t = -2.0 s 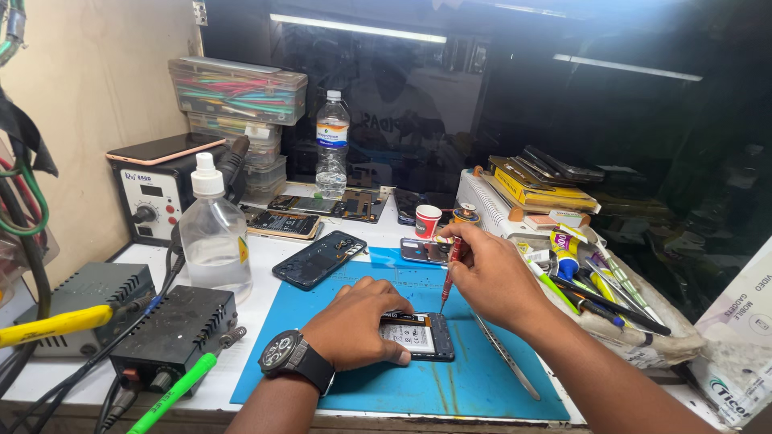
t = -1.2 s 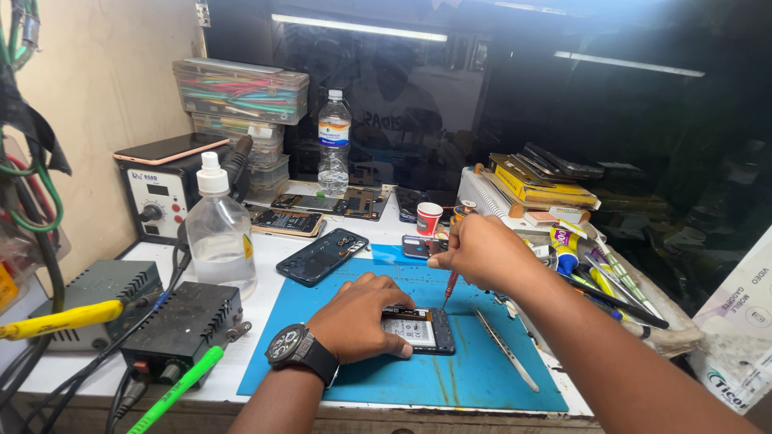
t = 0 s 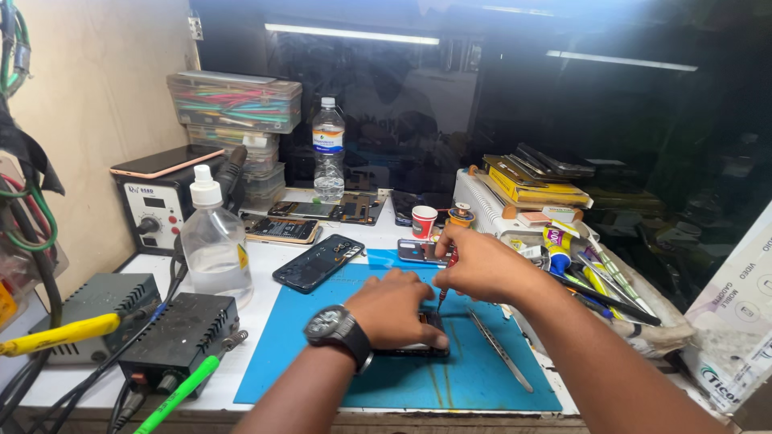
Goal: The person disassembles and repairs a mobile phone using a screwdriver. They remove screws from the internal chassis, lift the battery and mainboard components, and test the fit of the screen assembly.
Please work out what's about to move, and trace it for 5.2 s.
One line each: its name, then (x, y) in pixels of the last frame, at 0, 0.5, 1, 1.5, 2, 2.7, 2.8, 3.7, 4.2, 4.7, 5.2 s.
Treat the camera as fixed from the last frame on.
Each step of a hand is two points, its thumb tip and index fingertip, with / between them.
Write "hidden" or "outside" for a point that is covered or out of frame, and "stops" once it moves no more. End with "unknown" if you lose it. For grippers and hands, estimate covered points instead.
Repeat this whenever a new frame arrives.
left hand: (441, 348)/(429, 301) (446, 327)/(442, 311) (440, 312)/(441, 307) (437, 309)/(440, 304) (435, 306)/(442, 308) (438, 307)/(442, 306) (438, 306)/(443, 306) (443, 301)/(442, 300) (440, 305)/(442, 304) stops
right hand: (439, 286)/(445, 261) (458, 282)/(443, 256) (443, 277)/(438, 255) (430, 266)/(455, 261) (435, 271)/(460, 264) (443, 275)/(452, 258) (444, 274)/(454, 258) (443, 273)/(450, 254) (436, 267)/(461, 264) (436, 270)/(448, 265) (448, 269)/(431, 260)

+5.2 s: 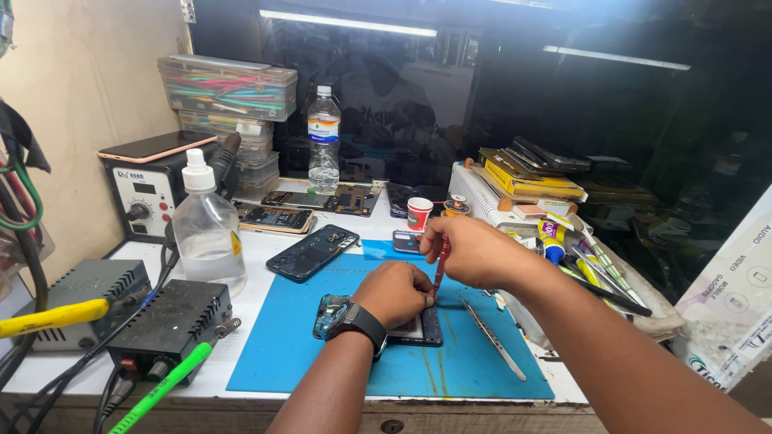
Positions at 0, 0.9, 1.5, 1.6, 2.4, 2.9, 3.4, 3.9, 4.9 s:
red precision screwdriver: (442, 264) (456, 279) (452, 278) (450, 278) (444, 282) (447, 286) (449, 274) (449, 277) (464, 284)
left hand: (428, 302)/(429, 295) (426, 294)/(427, 295) (359, 250)/(350, 249) (348, 250)/(340, 250) (316, 250)/(307, 244) (315, 227)/(316, 225) (425, 297)/(430, 290) (432, 316)/(438, 310) (445, 307)/(446, 304)
right hand: (438, 261)/(421, 251) (444, 275)/(454, 267) (440, 272)/(448, 263) (440, 273)/(448, 264) (418, 278)/(445, 276) (422, 277)/(443, 282) (443, 270)/(427, 256) (461, 277)/(436, 257) (452, 282)/(463, 275)

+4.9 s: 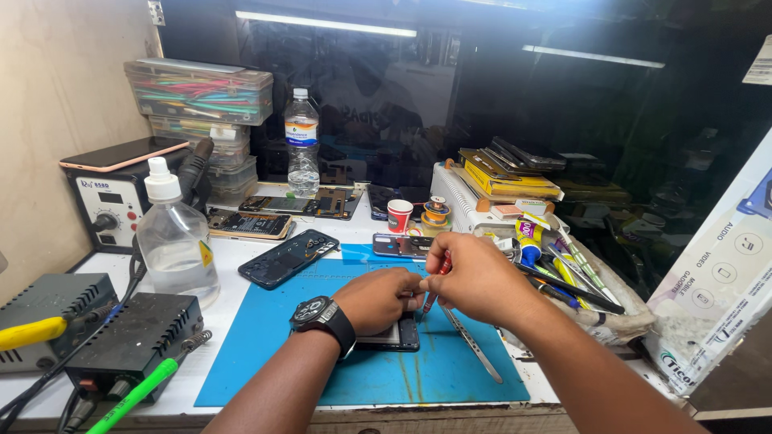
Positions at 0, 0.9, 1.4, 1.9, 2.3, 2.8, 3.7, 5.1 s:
red precision screwdriver: (437, 285) (433, 286) (426, 290) (424, 290) (419, 292) (414, 281) (428, 290) (445, 300)
left hand: (421, 308)/(422, 304) (410, 284)/(406, 286) (368, 257)/(358, 263) (288, 232)/(281, 240) (280, 257)/(281, 253) (289, 226)/(288, 225) (414, 362)/(417, 321) (415, 324)/(414, 322)
right hand: (425, 282)/(435, 276) (419, 286)/(431, 278) (413, 288)/(422, 276) (410, 289)/(418, 278) (409, 296)/(413, 283) (410, 291)/(409, 278) (419, 295)/(425, 275) (432, 287)/(439, 277)

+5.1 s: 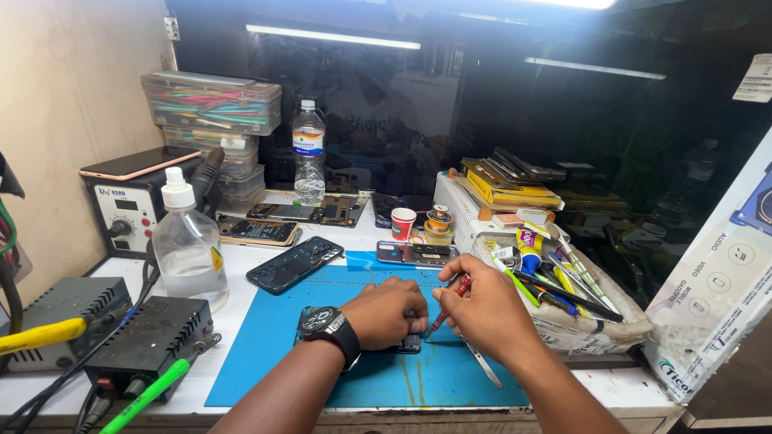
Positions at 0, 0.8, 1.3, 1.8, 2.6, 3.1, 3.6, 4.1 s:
red precision screwdriver: (449, 306) (412, 278) stops
left hand: (419, 330)/(419, 329) (305, 248)/(298, 252) (302, 258)/(292, 250) (295, 252)/(288, 248) (396, 319)/(396, 307) (405, 317)/(409, 307) (398, 311)/(403, 311) (400, 311)/(406, 306)
right hand: (436, 294)/(443, 284) (401, 270)/(405, 264) (399, 270)/(403, 262) (393, 280)/(406, 269) (392, 279)/(382, 260) (410, 266)/(397, 251) (402, 284)/(416, 263) (402, 270)/(416, 264)

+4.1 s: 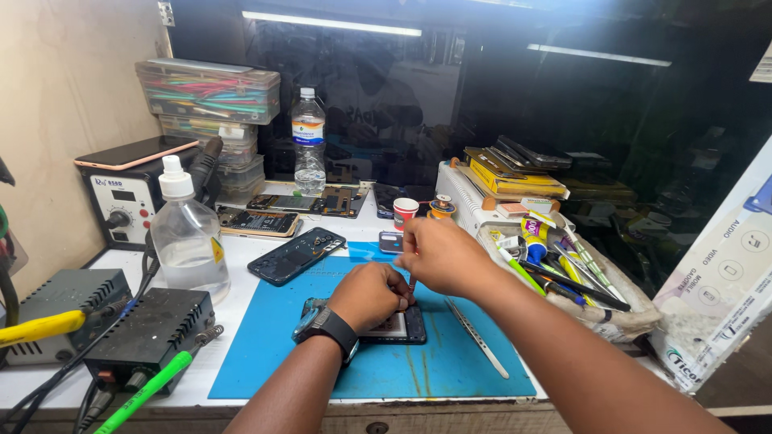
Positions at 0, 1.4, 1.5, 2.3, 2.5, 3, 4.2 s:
red precision screwdriver: (414, 274) (447, 270) (449, 273) (446, 283) (446, 285) (448, 287) (449, 294)
left hand: (403, 304)/(409, 299) (407, 313)/(397, 307) (406, 313)/(395, 307) (403, 305)/(402, 301) (401, 306)/(402, 299) (402, 309)/(397, 307) (408, 310)/(395, 302)
right hand: (405, 263)/(419, 256) (434, 267)/(443, 258) (436, 269)/(444, 260) (434, 281)/(442, 271) stops

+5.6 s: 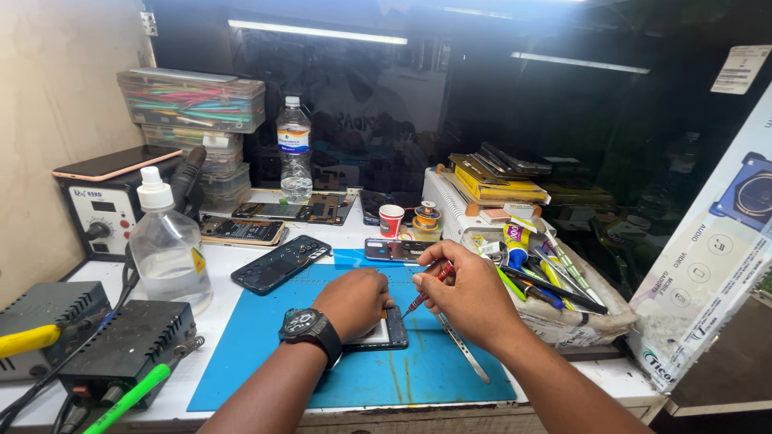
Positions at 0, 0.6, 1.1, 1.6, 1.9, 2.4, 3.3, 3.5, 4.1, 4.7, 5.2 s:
red precision screwdriver: (429, 289) (408, 284) (404, 285) (396, 293) (398, 294) (399, 289) (395, 281) (399, 281) (395, 271) (402, 276) (446, 278)
left hand: (390, 302)/(378, 303) (386, 301)/(376, 297) (380, 303)/(377, 298) (343, 260)/(341, 255) (292, 229)/(283, 232) (357, 279)/(363, 270) (388, 326)/(392, 320) (387, 325)/(391, 318) (386, 314)/(389, 307) (388, 311)/(392, 307) (382, 317)/(384, 310)
right hand: (417, 280)/(422, 268) (391, 280)/(397, 271) (389, 280)/(394, 271) (371, 281)/(398, 281) (377, 278)/(394, 280) (390, 282)/(397, 274) (404, 287)/(365, 275) (404, 284)/(392, 268) (394, 275)/(385, 258) (393, 278)/(403, 265) (430, 265)/(440, 264)

